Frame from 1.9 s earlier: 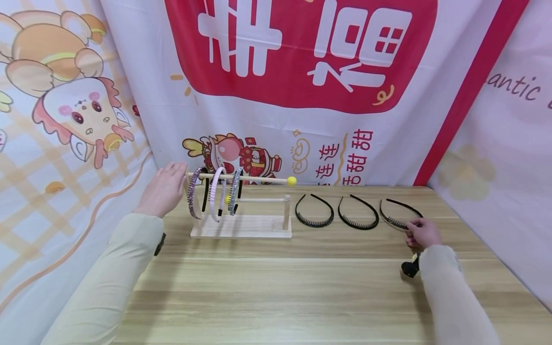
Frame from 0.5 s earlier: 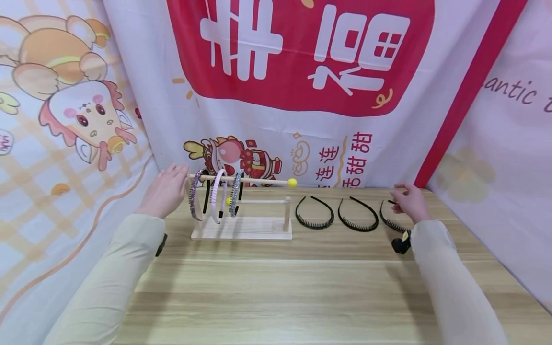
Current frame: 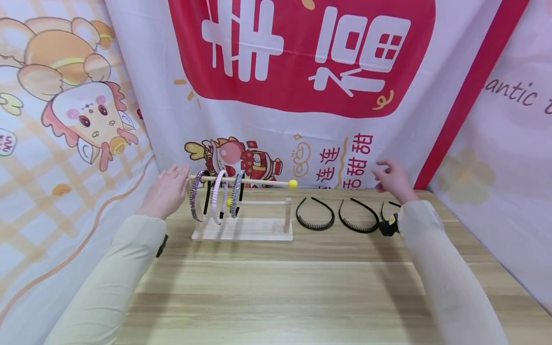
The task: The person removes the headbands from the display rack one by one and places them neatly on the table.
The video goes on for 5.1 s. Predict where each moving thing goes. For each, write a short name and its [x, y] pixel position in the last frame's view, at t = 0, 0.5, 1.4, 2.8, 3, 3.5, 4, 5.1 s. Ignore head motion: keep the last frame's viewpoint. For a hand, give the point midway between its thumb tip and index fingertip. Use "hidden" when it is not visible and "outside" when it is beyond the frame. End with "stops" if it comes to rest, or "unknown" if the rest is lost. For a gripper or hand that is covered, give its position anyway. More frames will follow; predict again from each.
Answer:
gray patterned headband: [235, 195] [235, 195] [235, 195] [235, 195] [237, 194] [238, 194] [245, 193] [279, 184]
right hand: [369, 166] [336, 147] [273, 147] [227, 180] [226, 181] [228, 184] [235, 176] [272, 162]

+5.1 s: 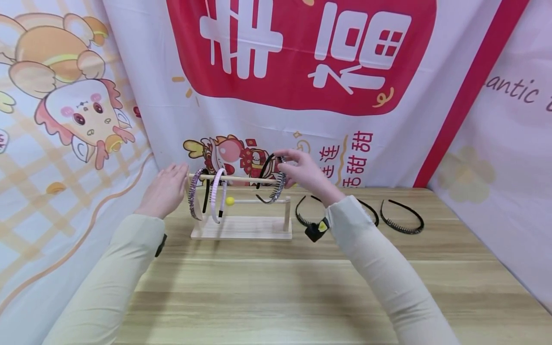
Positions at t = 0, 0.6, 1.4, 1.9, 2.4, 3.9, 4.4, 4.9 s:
gray patterned headband: [279, 183] [303, 181] [330, 209] [332, 227] [339, 242] [324, 276] stops
right hand: [272, 160] [298, 159] [325, 188] [327, 208] [334, 225] [331, 274] [329, 256] [320, 214]

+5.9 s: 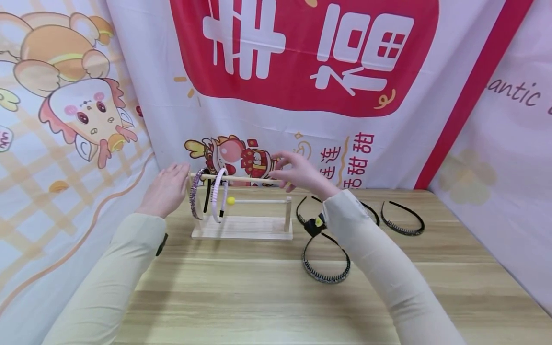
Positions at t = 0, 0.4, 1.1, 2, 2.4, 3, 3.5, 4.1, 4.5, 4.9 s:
light pink headband: [216, 195] [216, 195] [216, 195] [229, 191] [238, 187] [259, 178] [278, 173] [301, 173] [317, 174] [339, 179]
right hand: [265, 165] [240, 164] [214, 176] [219, 176] [231, 170] [254, 160] [272, 157] [296, 157] [314, 159] [336, 163]

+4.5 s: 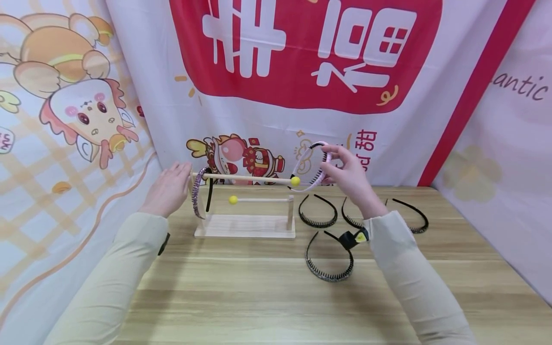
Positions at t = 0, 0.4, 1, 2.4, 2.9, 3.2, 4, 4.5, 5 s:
light pink headband: [319, 172] [342, 177] [370, 193] [388, 241] [382, 268] [383, 278] [384, 276] [395, 279] [395, 279]
right hand: [316, 157] [338, 161] [364, 177] [382, 225] [385, 265] [386, 278] [380, 272] [368, 243] [333, 211]

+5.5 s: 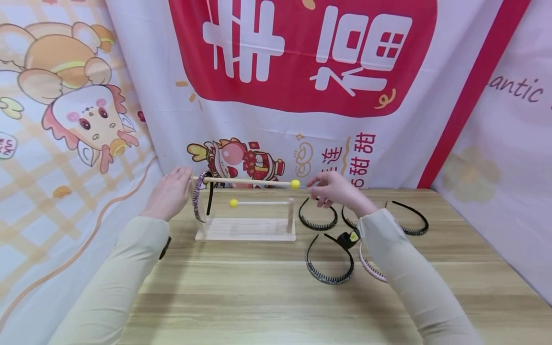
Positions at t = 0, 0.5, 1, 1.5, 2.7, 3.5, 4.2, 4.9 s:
purple patterned headband: [197, 196] [197, 196] [197, 196] [197, 196] [202, 196] [216, 197] [239, 188] [272, 181]
right hand: [303, 190] [276, 175] [240, 171] [213, 176] [195, 182] [211, 183] [239, 170] [272, 162]

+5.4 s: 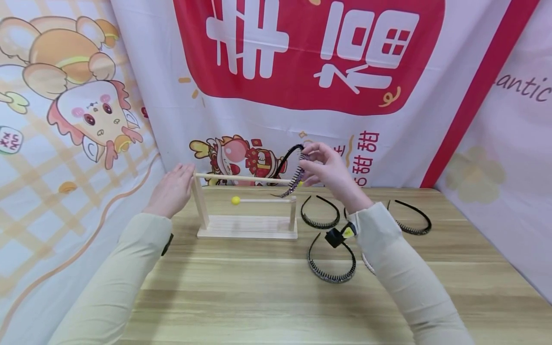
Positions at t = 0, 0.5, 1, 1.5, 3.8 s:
purple patterned headband: [297, 175] [323, 177] [355, 176] [383, 180] [441, 263]
right hand: [296, 158] [323, 159] [356, 158] [383, 165] [448, 268]

